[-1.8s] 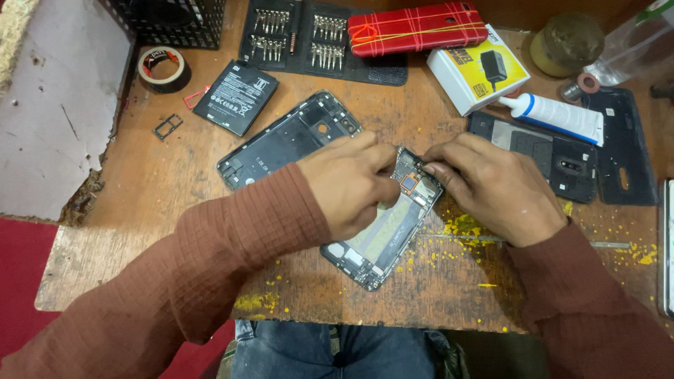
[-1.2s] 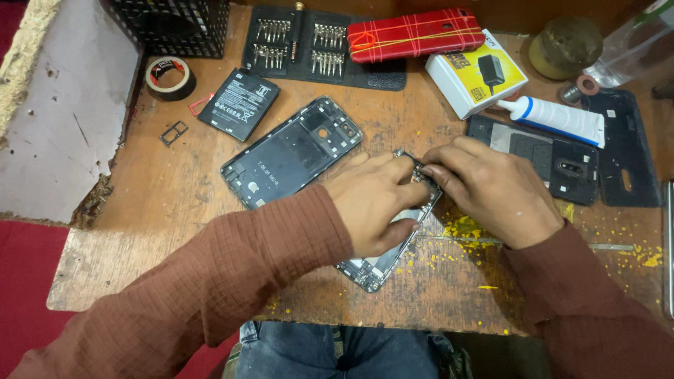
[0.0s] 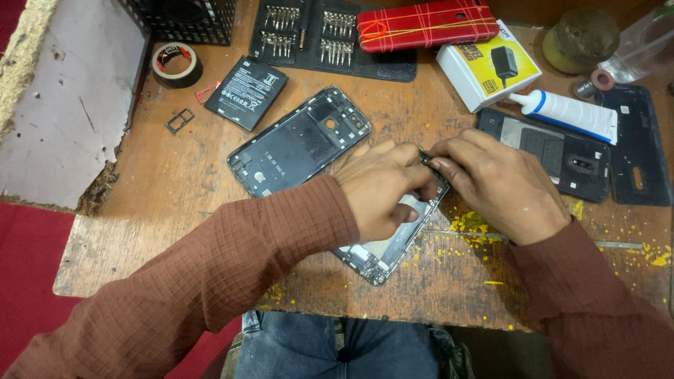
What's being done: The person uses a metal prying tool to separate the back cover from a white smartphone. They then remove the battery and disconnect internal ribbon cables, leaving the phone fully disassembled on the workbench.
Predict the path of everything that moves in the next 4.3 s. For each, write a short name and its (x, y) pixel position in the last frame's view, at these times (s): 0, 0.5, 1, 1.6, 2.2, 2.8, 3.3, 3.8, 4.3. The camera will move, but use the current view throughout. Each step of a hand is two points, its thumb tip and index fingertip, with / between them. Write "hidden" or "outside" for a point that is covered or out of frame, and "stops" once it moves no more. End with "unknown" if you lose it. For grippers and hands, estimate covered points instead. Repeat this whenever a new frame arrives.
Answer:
left hand: (413, 221)/(428, 199) (415, 223)/(430, 198) (411, 213)/(442, 151) (407, 129)/(404, 108) (384, 174)/(391, 159) (382, 192)/(392, 174) (379, 188)/(391, 175) (378, 178)/(389, 172) (381, 181)/(394, 173)
right hand: (437, 167)/(437, 153) (435, 167)/(438, 154) (441, 168)/(443, 155) (437, 169)/(437, 156) (438, 167)/(436, 156) (440, 169)/(437, 151) (426, 180)/(427, 155) (421, 189)/(413, 161) (422, 189)/(415, 158)

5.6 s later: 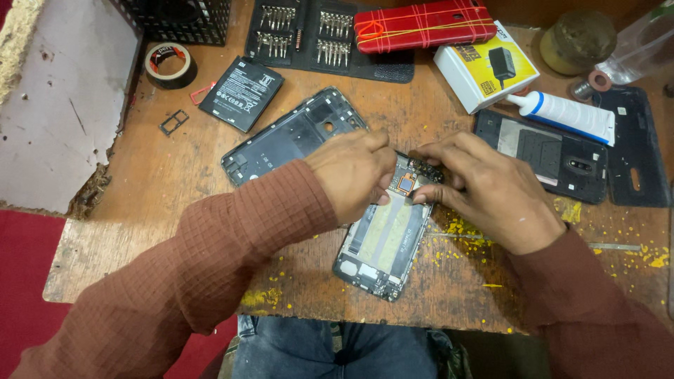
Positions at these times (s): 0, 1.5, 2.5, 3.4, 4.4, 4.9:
opened white smartphone: (386, 225) (387, 230) (387, 232) (387, 245) (388, 241) (388, 254)
left hand: (386, 203)/(379, 183) (376, 200)/(377, 176) (368, 206)/(369, 193) (383, 235)/(388, 156) (367, 336)/(366, 291) (374, 331)/(363, 314)
right hand: (417, 203)/(417, 153) (406, 212)/(418, 162) (402, 217)/(415, 157) (406, 221)/(419, 171) (394, 222)/(414, 172) (400, 231)/(408, 181)

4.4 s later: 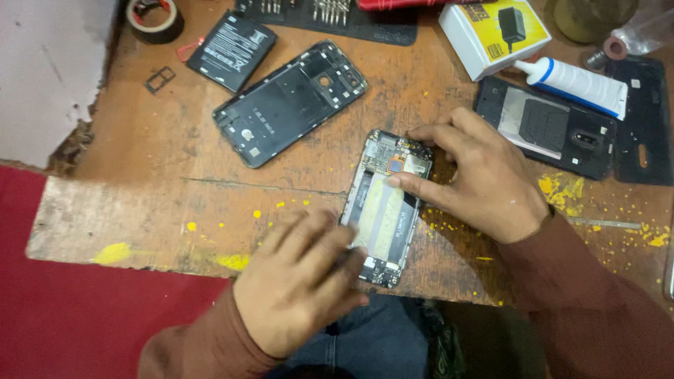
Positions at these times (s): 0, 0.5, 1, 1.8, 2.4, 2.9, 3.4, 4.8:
opened white smartphone: (385, 208) (385, 221) (384, 155) (433, 144) (496, 154) (493, 147) (489, 149) (440, 154)
left hand: (358, 301)/(361, 255) (366, 296)/(356, 279) (332, 167)/(323, 150) (360, 210)/(369, 178) (432, 250)/(437, 197) (428, 241)/(427, 191) (429, 242)/(425, 192) (404, 234)/(374, 133)
right hand: (394, 189)/(418, 137) (399, 198)/(411, 147) (436, 148)/(441, 102) (483, 104)/(470, 74) (628, 81)/(537, 54) (614, 85)/(539, 39) (603, 81)/(531, 36) (468, 117)/(483, 76)

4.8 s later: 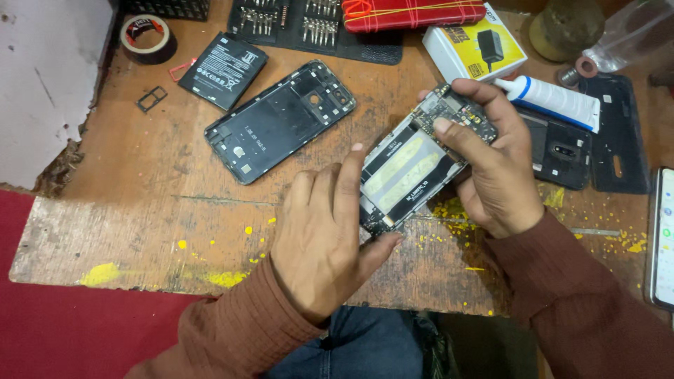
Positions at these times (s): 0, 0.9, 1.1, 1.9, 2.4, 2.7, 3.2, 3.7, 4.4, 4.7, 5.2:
opened white smartphone: (419, 163) (396, 199) (388, 205) (388, 199) (383, 199) (381, 200) (382, 201) (382, 201) (384, 204) (384, 204) (390, 200)
left hand: (389, 241)/(354, 145) (368, 273)/(355, 171) (374, 149)/(366, 107) (370, 158)/(398, 152) (366, 155)/(400, 151) (363, 154)/(406, 150) (385, 164)/(407, 154) (361, 167)/(376, 170) (302, 245)/(307, 245) (299, 242)/(308, 246) (381, 166)/(371, 143)
right hand: (445, 127)/(458, 88) (409, 162)/(425, 140) (416, 145)/(432, 130) (436, 136)/(434, 114) (422, 145)/(433, 110) (429, 137)/(432, 114) (430, 147)/(418, 131) (431, 150)/(414, 140) (421, 153)/(408, 145) (422, 153)/(409, 143) (460, 131)/(442, 116)

